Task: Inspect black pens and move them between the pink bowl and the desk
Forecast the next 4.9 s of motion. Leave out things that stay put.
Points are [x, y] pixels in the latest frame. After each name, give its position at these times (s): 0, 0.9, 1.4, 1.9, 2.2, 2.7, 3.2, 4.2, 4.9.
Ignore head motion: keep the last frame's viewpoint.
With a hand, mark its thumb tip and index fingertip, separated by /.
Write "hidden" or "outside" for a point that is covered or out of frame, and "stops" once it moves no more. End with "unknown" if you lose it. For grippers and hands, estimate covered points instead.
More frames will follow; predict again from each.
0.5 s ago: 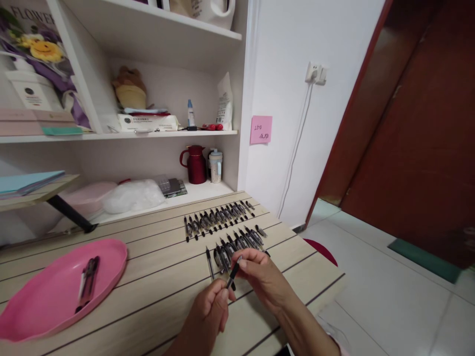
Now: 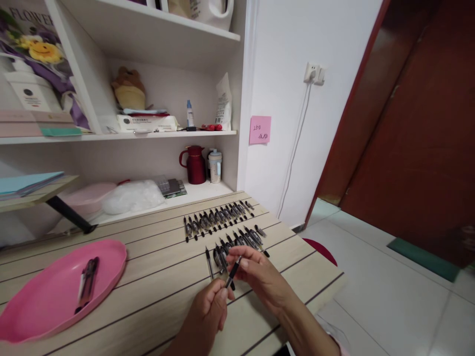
black gel pen: [232, 275] [231, 280] [231, 279] [229, 273] [226, 274] [225, 271] [224, 270] [70, 294] [84, 281]
clear and black pen cap: hidden hidden hidden [259, 226] [259, 220] [240, 237] [231, 253] hidden hidden
left hand: [230, 288]/[233, 302] [231, 291]/[234, 302] [230, 289]/[231, 304] [227, 286]/[230, 300] [222, 284]/[227, 297] [222, 285]/[226, 295] [220, 284]/[225, 294] [80, 279]/[69, 295] [170, 304]/[176, 291]
right hand: [238, 265]/[235, 260] [238, 267]/[241, 266] [237, 265]/[238, 266] [260, 228]/[259, 224] [256, 226]/[256, 226] [238, 240]/[237, 235] [224, 260]/[225, 255] [284, 261]/[282, 263] [275, 258]/[274, 261]

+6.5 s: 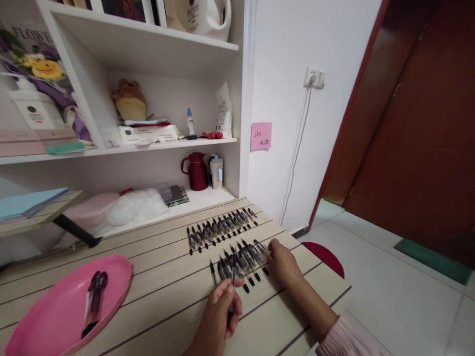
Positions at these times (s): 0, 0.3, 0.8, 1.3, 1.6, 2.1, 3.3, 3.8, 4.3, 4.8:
black gel pen: [233, 277] [242, 280] stops
left hand: [234, 283]/[239, 284] [241, 292]/[246, 291] stops
right hand: [273, 258]/[269, 252] [260, 249]/[258, 248] [252, 252]/[253, 251] [250, 258]/[248, 254] [250, 261]/[247, 261] [252, 262]/[247, 261] [251, 264]/[248, 261] [249, 264]/[251, 264] stops

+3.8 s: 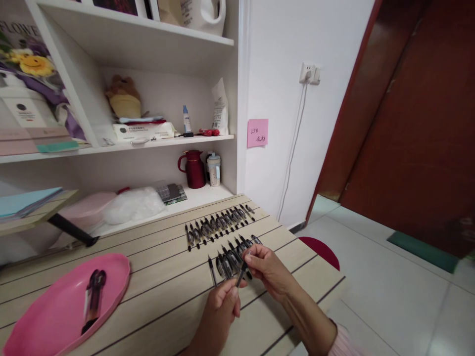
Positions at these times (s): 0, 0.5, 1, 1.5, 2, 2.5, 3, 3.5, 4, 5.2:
black gel pen: [241, 274] [242, 274] [241, 273] [237, 273] [235, 271] [234, 270] [233, 268] [228, 262] [127, 251] [87, 300]
clear and black pen cap: hidden hidden hidden [256, 238] [252, 229] [248, 234] [239, 249] [234, 246] [133, 234] hidden
left hand: [240, 286]/[245, 285] [239, 286]/[244, 284] [239, 287]/[245, 286] [237, 282]/[242, 284] [234, 283]/[240, 281] [234, 282]/[240, 282] [232, 281]/[238, 281] [227, 276]/[232, 273] [126, 264]/[127, 260] [217, 273]/[218, 271]
right hand: [246, 257]/[248, 258] [246, 256]/[246, 255] [245, 257]/[247, 259] [261, 240]/[260, 236] [251, 232]/[250, 230] [247, 236]/[246, 233] [237, 256]/[236, 253] [239, 251]/[236, 250] [262, 254]/[264, 260] [263, 260]/[263, 265]

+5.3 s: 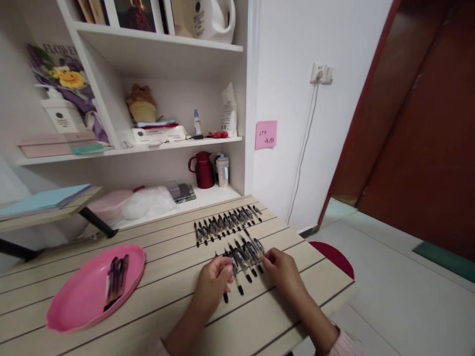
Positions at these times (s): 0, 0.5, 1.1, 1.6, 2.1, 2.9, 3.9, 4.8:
black gel pen: [258, 263] [217, 272] [231, 272] [236, 273] stops
left hand: [231, 266]/[231, 263] [220, 263]/[223, 269] [236, 275]/[239, 284] [239, 283]/[243, 290] stops
right hand: [263, 260]/[264, 267] [266, 255]/[266, 250] [265, 254]/[263, 251] [247, 252]/[248, 253] [244, 258]/[247, 262] [246, 259]/[245, 259] [247, 262]/[246, 263] [257, 241]/[256, 240]

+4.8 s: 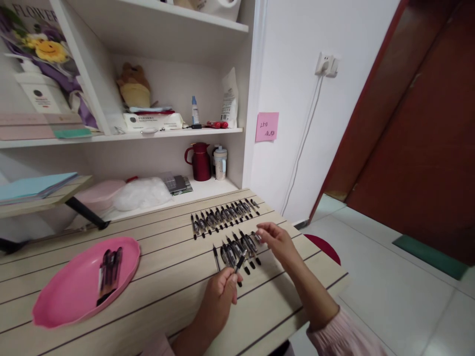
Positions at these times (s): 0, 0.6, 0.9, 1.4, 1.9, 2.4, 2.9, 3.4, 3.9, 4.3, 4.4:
black gel pen: [237, 268] [235, 267] [235, 265] [235, 266] [237, 267] [137, 239] [93, 275] [96, 281] stops
black gel pen: [255, 256] [255, 256] [255, 256] [255, 256] [255, 256] [255, 256] [255, 256] [255, 256] [219, 270] [226, 272] [226, 272]
clear and black pen cap: [257, 237] [260, 227] [252, 233] [242, 250] [243, 256] [142, 227] hidden hidden hidden hidden hidden
left hand: [237, 276]/[242, 284] [235, 274]/[239, 282] [236, 274]/[239, 282] [235, 276]/[240, 281] [235, 276]/[241, 283] [138, 251]/[141, 250] [99, 269]/[96, 273] [195, 261]/[198, 255] [222, 258]/[226, 260] [228, 268]/[233, 275] [230, 269]/[234, 276]
right hand: [257, 234]/[255, 233] [257, 231]/[259, 233] [250, 236]/[250, 233] [236, 257]/[237, 255] [239, 259]/[239, 260] [264, 266]/[267, 275] [263, 265]/[265, 274] [261, 261]/[262, 264] [247, 273]/[249, 275] [261, 253]/[257, 247] [263, 255]/[258, 248]

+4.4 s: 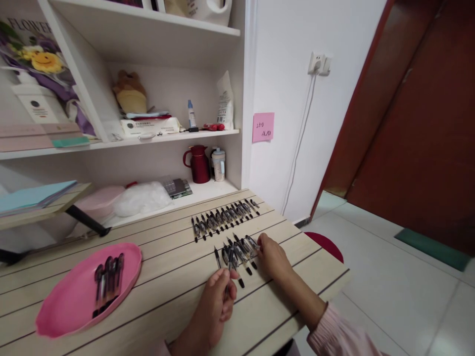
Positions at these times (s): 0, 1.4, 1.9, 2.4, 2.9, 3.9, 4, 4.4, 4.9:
black gel pen: [229, 274] [242, 275] [243, 275] [244, 274] [244, 276] [244, 273] [240, 273] [236, 270] [236, 268]
left hand: [231, 270]/[236, 278] [242, 284]/[246, 291] [242, 283]/[248, 288] [242, 284]/[248, 289] [242, 284]/[249, 289] [241, 283]/[247, 289] [240, 282]/[246, 288] [236, 278]/[241, 284] [235, 277]/[241, 285]
right hand: [264, 255]/[259, 248] [250, 260]/[247, 259] [252, 260]/[250, 259] [252, 260]/[250, 259] [251, 262]/[252, 263] [255, 250]/[252, 245] [258, 239]/[256, 236] [255, 240]/[254, 236] [250, 238]/[250, 235]

